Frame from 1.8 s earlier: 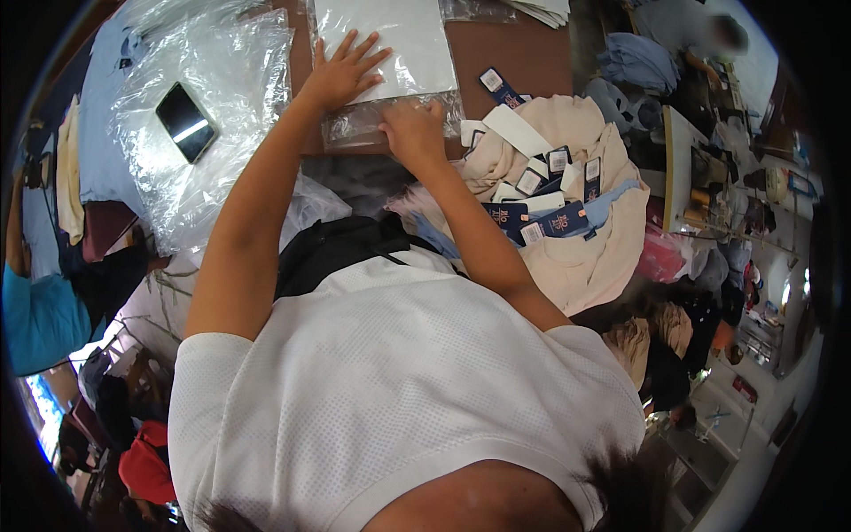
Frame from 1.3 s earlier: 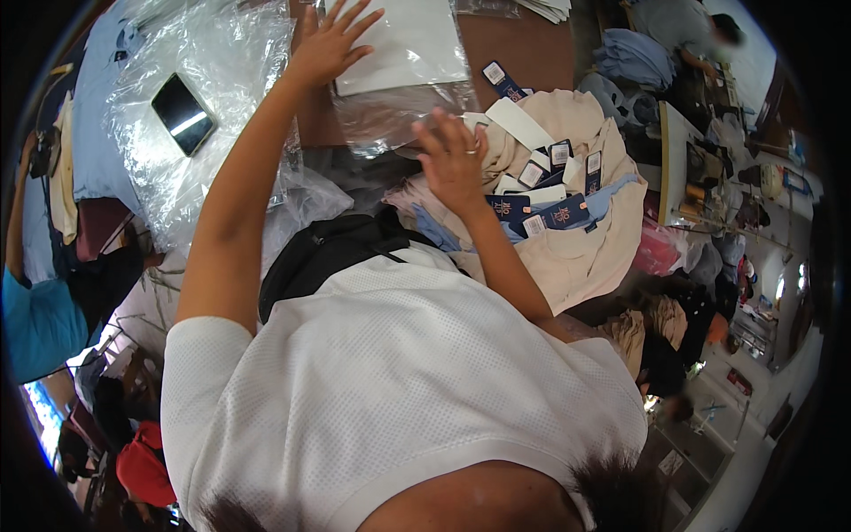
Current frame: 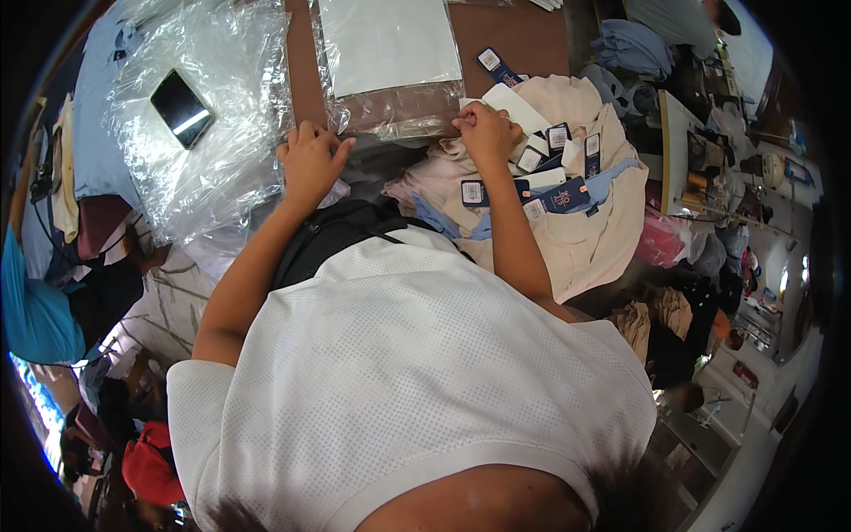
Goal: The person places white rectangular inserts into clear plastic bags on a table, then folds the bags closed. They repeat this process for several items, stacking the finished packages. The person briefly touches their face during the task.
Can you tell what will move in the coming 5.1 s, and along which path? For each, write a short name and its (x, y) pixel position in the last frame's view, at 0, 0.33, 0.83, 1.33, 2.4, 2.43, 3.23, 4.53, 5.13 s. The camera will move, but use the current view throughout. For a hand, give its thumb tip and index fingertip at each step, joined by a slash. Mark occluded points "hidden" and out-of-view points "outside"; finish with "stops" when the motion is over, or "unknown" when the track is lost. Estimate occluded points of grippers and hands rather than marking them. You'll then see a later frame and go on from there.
white rectangular insert: (390, 43) (390, 43) (391, 38) (383, 44) (270, 96) (268, 103) outside stops
clear plastic bag: (391, 72) (389, 66) (388, 55) (382, 60) (244, 89) (220, 87) (119, 145) (203, 84) (187, 85)
left hand: (348, 144)/(333, 147) (347, 126)/(322, 104) (356, 98)/(349, 85) (358, 93)/(361, 83) (173, 117)/(181, 105) (163, 126)/(170, 114) (99, 211)/(92, 193) (133, 69)/(127, 58) outside
right hand: (455, 121)/(465, 117) (456, 113)/(463, 98) (415, 122)/(402, 91) (412, 110)/(402, 82) (364, 79)/(333, 73) (369, 74)/(336, 69) (191, 99)/(202, 79) outside outside

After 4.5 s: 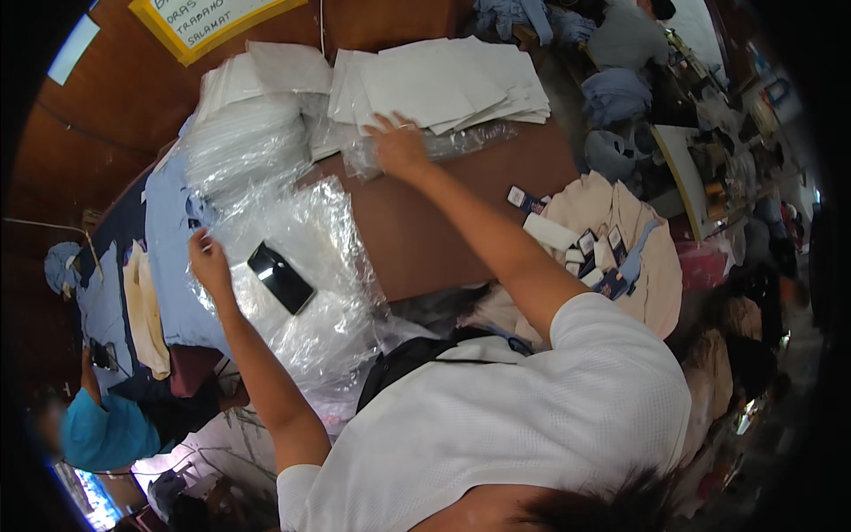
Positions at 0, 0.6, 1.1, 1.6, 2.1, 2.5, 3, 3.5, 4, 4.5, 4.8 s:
white rectangular insert: (356, 96) (374, 111) (393, 154) (396, 185) (400, 186) (404, 187) (407, 194) (411, 190) (415, 198) stops
clear plastic bag: (362, 140) (383, 138) (400, 176) (406, 204) (416, 205) (419, 209) (422, 218) (422, 227) (425, 231) (426, 227) (424, 221)
left hand: (214, 242)/(205, 230) (365, 156)/(350, 154) (409, 226)/(402, 199) (449, 205)/(447, 181) unknown
right hand: (373, 151)/(365, 128) (424, 112)/(428, 94) (462, 206)/(463, 186) (475, 219)/(479, 207) (492, 224)/(488, 224) (500, 260)/(499, 244) (441, 255)/(439, 250) (468, 296)/(457, 289) (495, 270)/(494, 264) (491, 249)/(494, 245) (494, 248)/(493, 241)

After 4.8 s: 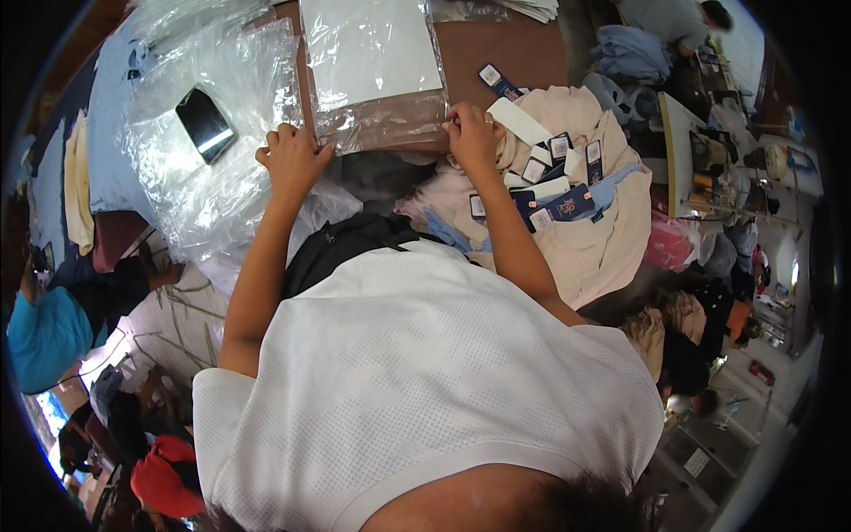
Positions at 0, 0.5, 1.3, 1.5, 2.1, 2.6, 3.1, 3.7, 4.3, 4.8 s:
black smartphone: (206, 125) (206, 125) (206, 125) (206, 125) (206, 125) (206, 125) (206, 125) (206, 125) (221, 104) (217, 33)
white rectangular insert: (371, 48) (371, 48) (398, 52) (400, 49) (359, 58) (340, 58) outside outside stops
clear plastic bag: (375, 74) (370, 63) (396, 69) (392, 67) (361, 70) (340, 87) (206, 102) (175, 143) (182, 143) (192, 142)
left hand: (320, 151)/(310, 148) (326, 117)/(301, 88) (355, 117)/(329, 94) (358, 121)/(348, 96) (278, 60)/(279, 55) (248, 78)/(248, 68) (146, 153)/(146, 139) (124, 210)/(112, 214) (164, 182)/(135, 171) (164, 161)/(140, 139)
right hand: (450, 125)/(450, 117) (381, 155)/(366, 134) (381, 139)/(368, 115) (389, 127)/(373, 103) (403, 129)/(381, 112) (367, 109)/(347, 98) outside (224, 89)/(225, 82) (227, 116)/(237, 69) (243, 13)/(251, 5)

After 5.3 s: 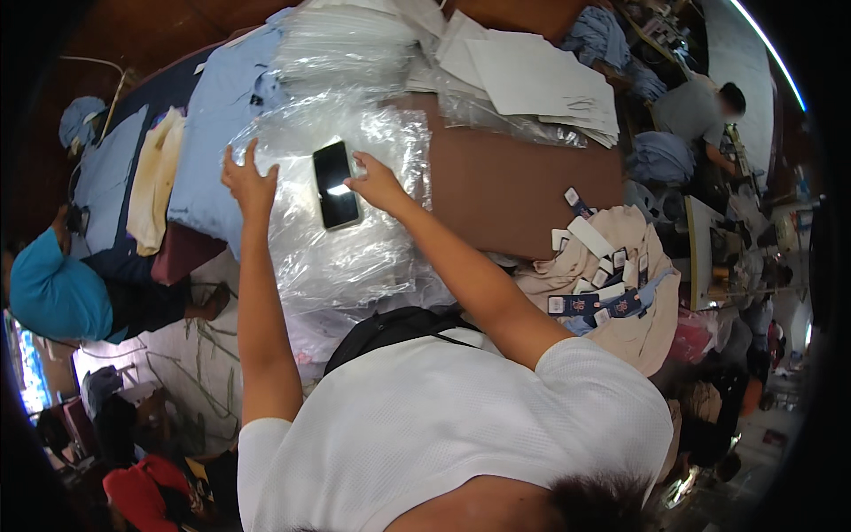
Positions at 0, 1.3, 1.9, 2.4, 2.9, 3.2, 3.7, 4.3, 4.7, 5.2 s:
white rectangular insert: hidden (523, 92) (484, 133) (493, 142) (483, 143) (486, 144) (486, 147) (487, 149) (487, 149) (501, 159)
clear plastic bag: hidden (526, 113) (482, 147) (489, 159) (489, 160) (486, 162) (489, 168) (497, 170) (493, 178) (498, 186)
left hand: (274, 169)/(256, 141) (519, 164)/(543, 127) (481, 214)/(489, 189) (496, 215)/(500, 201) (516, 182)/(523, 163) (515, 181)/(523, 159) (478, 175)/(483, 151) unknown
right hand: (345, 181)/(354, 153) (518, 116)/(516, 97) (526, 188)/(532, 170) (526, 215)/(531, 196) (542, 220)/(542, 217) (543, 248)/(550, 231) (488, 221)/(490, 205) (518, 207)/(519, 204) (525, 261)/(521, 257) (539, 252)/(537, 246)

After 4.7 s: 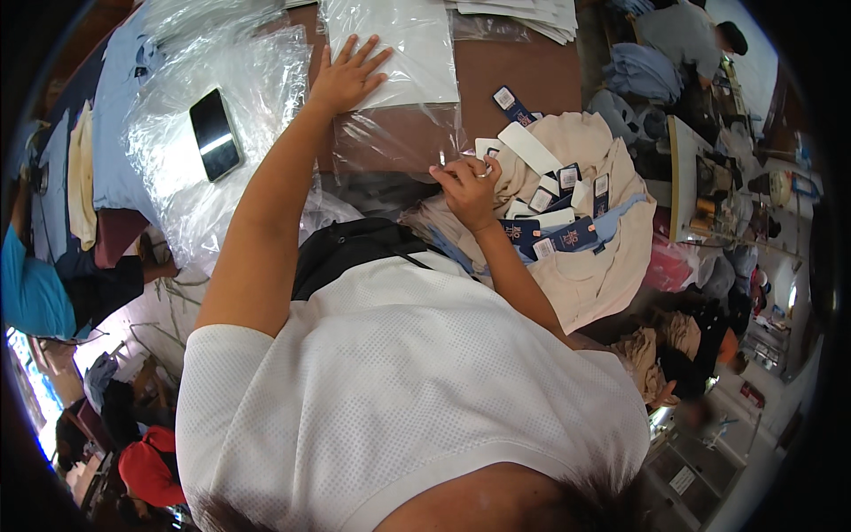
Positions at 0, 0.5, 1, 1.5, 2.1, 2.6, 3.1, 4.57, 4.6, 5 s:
black smartphone: (214, 134) (214, 134) (214, 134) (214, 134) (214, 134) (214, 134) (214, 134) (177, 75) (172, 67) (189, 118)
white rectangular insert: (394, 51) (399, 59) (399, 59) (399, 59) (395, 56) (380, 90) (376, 159) outside stops
clear plastic bag: (396, 82) (400, 91) (401, 93) (397, 84) (398, 79) (387, 112) (243, 109) (193, 144) (196, 137) (209, 131)
left hand: (384, 78)/(389, 49) (338, 190)/(359, 157) (354, 160)/(339, 161) (347, 159)/(331, 128) (349, 154)/(325, 117) (352, 156)/(313, 137) (191, 129)/(190, 111) (140, 173)/(138, 155) (142, 167)/(141, 149) (163, 124)/(156, 111)
right hand: (443, 178)/(436, 174) (462, 166)/(460, 159) (455, 145)/(463, 143) (457, 149)/(453, 142) (394, 142)/(383, 120) (405, 142)/(383, 118) (503, 173)/(478, 147) (193, 64)/(188, 45) (190, 48)/(186, 30) (185, 83)/(188, 71)

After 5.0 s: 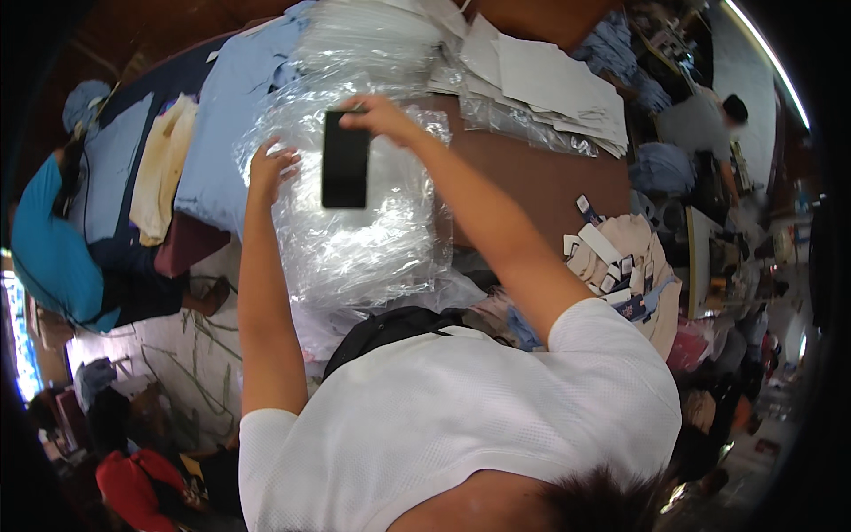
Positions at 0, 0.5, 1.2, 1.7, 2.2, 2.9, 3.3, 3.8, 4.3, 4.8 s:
black smartphone: (346, 158) (346, 187) stops
clear plastic bag: (339, 180) (358, 176) (358, 176) hidden hidden hidden hidden hidden hidden hidden
white rectangular insert: hidden (488, 59) (480, 163) hidden hidden (486, 158) (484, 156) (493, 169) stops
clear plastic bag: hidden (481, 86) (487, 185) (493, 183) (506, 182) (500, 185) (499, 186) stops
left hand: (290, 154)/(277, 138) (294, 144)/(274, 124) (508, 202)/(516, 182) unknown
right hand: (340, 124)/(339, 114) (474, 91)/(475, 86) (533, 226)/(544, 210) (539, 228)/(541, 225) (552, 260)/(552, 250) (529, 269)/(526, 265) (532, 269)/(528, 265) (554, 257)/(548, 246) (546, 241)/(546, 241) (539, 241)/(543, 231)

